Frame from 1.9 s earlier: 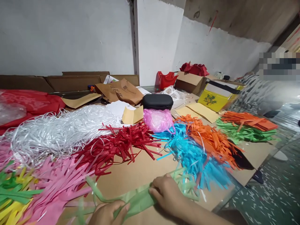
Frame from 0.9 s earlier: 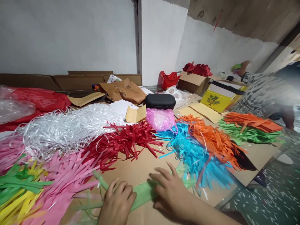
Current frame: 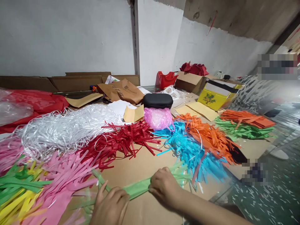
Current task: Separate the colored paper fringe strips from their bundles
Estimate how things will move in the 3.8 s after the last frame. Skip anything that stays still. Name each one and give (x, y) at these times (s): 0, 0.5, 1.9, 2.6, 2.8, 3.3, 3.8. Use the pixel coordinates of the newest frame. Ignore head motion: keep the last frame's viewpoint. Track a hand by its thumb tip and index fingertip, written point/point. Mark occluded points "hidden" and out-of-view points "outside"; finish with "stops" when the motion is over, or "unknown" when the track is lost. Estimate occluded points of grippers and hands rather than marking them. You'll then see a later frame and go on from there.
light green paper fringe strip: (138, 187) (137, 185) (137, 185) (139, 182) (135, 184) (136, 181) (138, 179)
left hand: (124, 196)/(130, 199) (126, 184)/(125, 193) (126, 184)/(124, 190) (131, 187)/(132, 188) (130, 186)/(131, 189) (125, 182)/(129, 185) (133, 181)/(136, 184)
right hand: (148, 186)/(151, 190) (148, 179)/(150, 181) (148, 178)/(150, 179) (148, 176)/(148, 177) (141, 182)/(141, 180) (144, 175)/(146, 177) (140, 177)/(145, 177)

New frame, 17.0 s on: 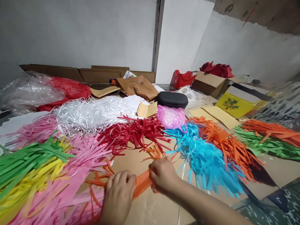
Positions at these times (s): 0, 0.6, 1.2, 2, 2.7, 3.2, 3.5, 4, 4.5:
orange paper fringe strip: (142, 182) (142, 181) (139, 181) (143, 176) (139, 179) (139, 178) (141, 176) (141, 174) (139, 179)
left hand: (130, 184)/(135, 183) (136, 190)/(138, 187) (128, 183)/(126, 191) (133, 186)/(135, 185) (128, 184)/(132, 186) (127, 180)/(127, 186) (121, 184)/(131, 182) (132, 178)/(135, 181) (128, 181)/(128, 184)
right hand: (154, 170)/(154, 170) (147, 185)/(146, 181) (147, 171)/(150, 172) (152, 172)/(151, 172) (145, 175)/(147, 177) (147, 172)/(151, 173) (148, 175)/(148, 171) (148, 172)/(147, 169) (146, 172)/(148, 172)

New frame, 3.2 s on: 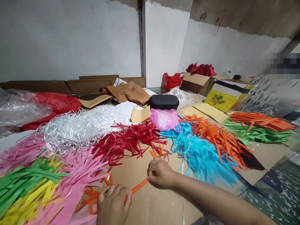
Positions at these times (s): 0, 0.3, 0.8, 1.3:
left hand: (127, 190)/(127, 196) (121, 195)/(132, 191) (132, 187)/(135, 190) (128, 191)/(129, 195)

